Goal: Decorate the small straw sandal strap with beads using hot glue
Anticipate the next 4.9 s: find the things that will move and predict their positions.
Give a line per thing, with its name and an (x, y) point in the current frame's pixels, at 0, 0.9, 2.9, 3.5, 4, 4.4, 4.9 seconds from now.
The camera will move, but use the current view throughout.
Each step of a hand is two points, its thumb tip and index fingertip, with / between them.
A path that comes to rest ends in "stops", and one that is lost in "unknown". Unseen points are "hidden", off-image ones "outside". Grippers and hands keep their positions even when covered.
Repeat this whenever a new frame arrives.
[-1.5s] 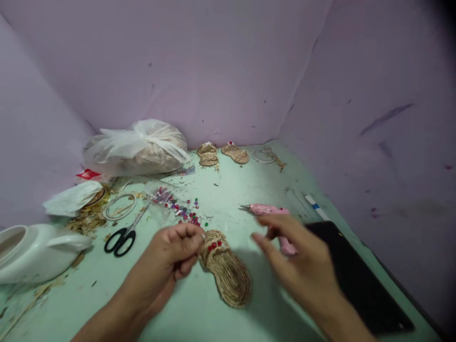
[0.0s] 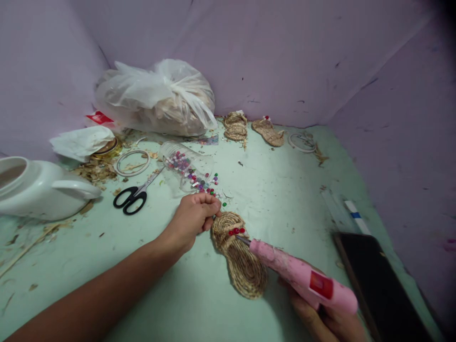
pink hot glue gun: (303, 277) (304, 278) (327, 272) (305, 211) stops
small straw sandal with red beads: (239, 256) (239, 256) (239, 256) (239, 256) (240, 255) (229, 246) (227, 247)
left hand: (222, 206)/(220, 208) (222, 206)/(221, 209) (221, 206)/(219, 209) (234, 218)/(230, 217) (231, 233)/(224, 237) (238, 215)/(235, 218) (239, 218)/(234, 221)
right hand: (292, 302)/(283, 264) (292, 301)/(285, 261) (310, 296)/(299, 279) (312, 245)/(308, 228) (252, 229)/(229, 209) (257, 239)/(251, 217) (247, 227)/(253, 215)

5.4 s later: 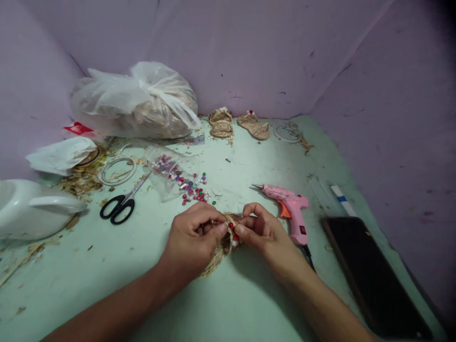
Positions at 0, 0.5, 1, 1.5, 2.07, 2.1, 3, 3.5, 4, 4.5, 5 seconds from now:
small straw sandal with red beads: (222, 246) (227, 239) stops
left hand: (224, 225)/(227, 229) (225, 229)/(233, 234) (223, 229)/(230, 236) (225, 230)/(231, 238) (226, 232)/(233, 239) (225, 232)/(233, 240) (234, 228)/(224, 244) (234, 226)/(224, 245) (233, 223)/(226, 246) (235, 221)/(226, 247) (231, 228)/(224, 237)

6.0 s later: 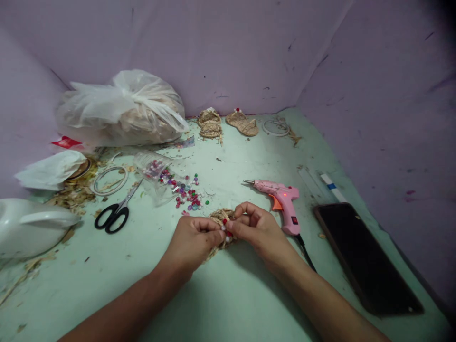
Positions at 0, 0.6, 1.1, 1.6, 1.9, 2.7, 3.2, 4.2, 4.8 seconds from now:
small straw sandal with red beads: (219, 237) (220, 237) (219, 237) (220, 237) (220, 237) (216, 238) (217, 238) (218, 238) (214, 254)
left hand: (226, 234)/(222, 242) (225, 237)/(222, 246) (219, 228)/(222, 231) (219, 228)/(223, 235) (221, 228)/(224, 233) (217, 225)/(215, 231) (217, 226)/(221, 233) (218, 229)/(220, 236) (209, 231)/(215, 228)
right hand: (224, 223)/(236, 219) (227, 224)/(241, 216) (228, 223)/(241, 216) (230, 223)/(241, 216) (231, 222)/(242, 217) (229, 222)/(244, 217) (231, 222)/(240, 216) (230, 222)/(240, 217) (228, 212)/(223, 197)

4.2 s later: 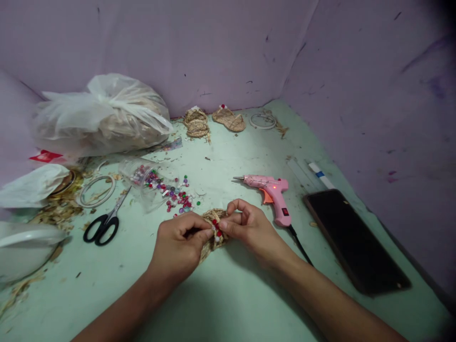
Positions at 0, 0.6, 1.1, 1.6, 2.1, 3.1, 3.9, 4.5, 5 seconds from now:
small straw sandal with red beads: (210, 238) (208, 255) stops
small white bead: hidden hidden hidden hidden hidden hidden (192, 202) (199, 207) (200, 194)
left hand: (208, 230)/(210, 237) (200, 233)/(207, 229) (158, 224)/(146, 238) (62, 178)/(27, 213) (123, 228)/(116, 242) (139, 234)/(136, 241) (186, 209)/(196, 210) (182, 218)/(194, 223) (172, 219)/(178, 226)
right hand: (217, 223)/(230, 215) (217, 213)/(211, 198) (274, 184)/(279, 182) (262, 192)/(264, 186) (254, 195)/(262, 181) (195, 193)/(190, 198) (187, 199)/(195, 210) (193, 206)/(200, 208) (205, 194)/(201, 196)

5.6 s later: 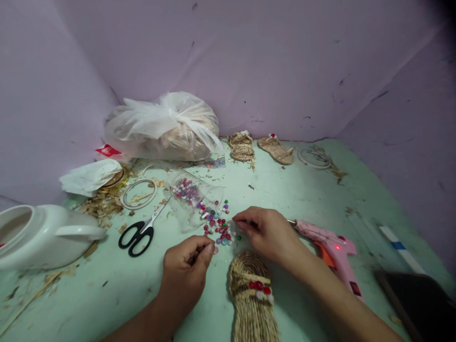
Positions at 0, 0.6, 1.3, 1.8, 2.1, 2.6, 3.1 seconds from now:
small white bead: hidden hidden (272, 236) (258, 230) hidden hidden hidden
left hand: (211, 246)/(213, 254) (210, 247)/(215, 257) (255, 233)/(270, 234) (259, 236)/(256, 240) (277, 265)/(259, 253) (269, 265)/(253, 257) (233, 228)/(230, 230)
right hand: (243, 224)/(233, 223) (226, 210)/(223, 212) (282, 240)/(274, 244) (267, 230)/(262, 231) (267, 250)/(258, 250) (263, 254)/(247, 254) (350, 276)/(359, 279)

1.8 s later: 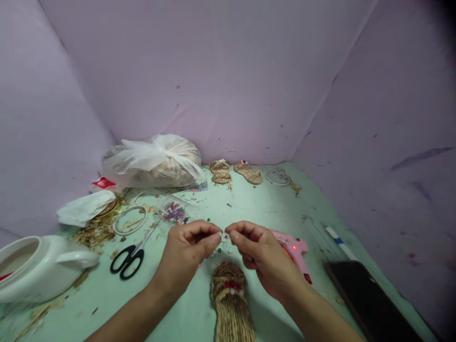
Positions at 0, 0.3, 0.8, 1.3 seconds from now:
left hand: (223, 237)/(223, 241) (229, 250)/(223, 248) (227, 252)/(221, 253) (209, 236)/(207, 238)
right hand: (228, 232)/(228, 235) (229, 246)/(220, 244) (226, 249)/(214, 249) (303, 270)/(314, 274)

